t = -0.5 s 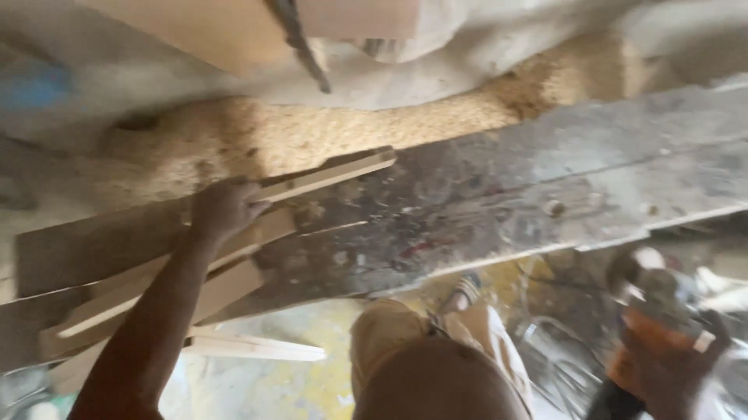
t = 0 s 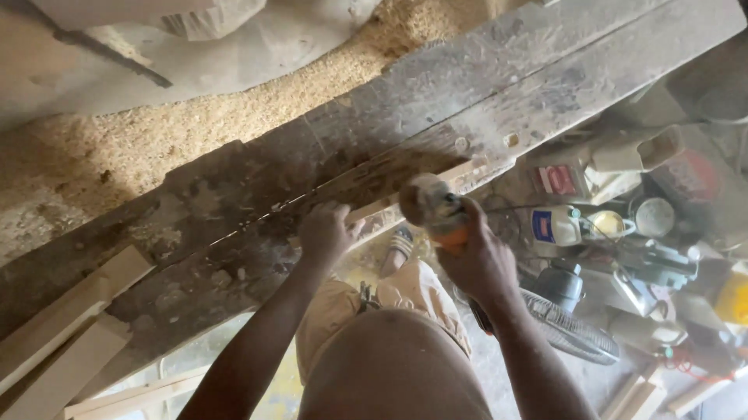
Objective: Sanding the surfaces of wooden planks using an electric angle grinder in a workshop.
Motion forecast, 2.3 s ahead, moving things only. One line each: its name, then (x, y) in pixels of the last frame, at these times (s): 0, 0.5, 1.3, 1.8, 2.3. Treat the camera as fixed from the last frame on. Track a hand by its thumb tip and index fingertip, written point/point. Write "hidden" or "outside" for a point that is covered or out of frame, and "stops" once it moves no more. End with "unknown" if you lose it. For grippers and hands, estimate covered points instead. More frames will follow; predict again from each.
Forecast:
orange and black angle grinder: (448, 231) (493, 204) (507, 193) (427, 219) (559, 208)
narrow light wooden plank: (387, 207) (397, 205) (399, 200) (402, 193) (391, 180)
left hand: (354, 227)/(349, 217) (353, 231)/(342, 223) (350, 226)/(343, 218) (349, 223)/(342, 215) (346, 213)/(335, 207)
right hand: (433, 252)/(457, 200) (483, 220)/(500, 174) (496, 212)/(522, 165) (428, 245)/(433, 203) (535, 212)/(584, 173)

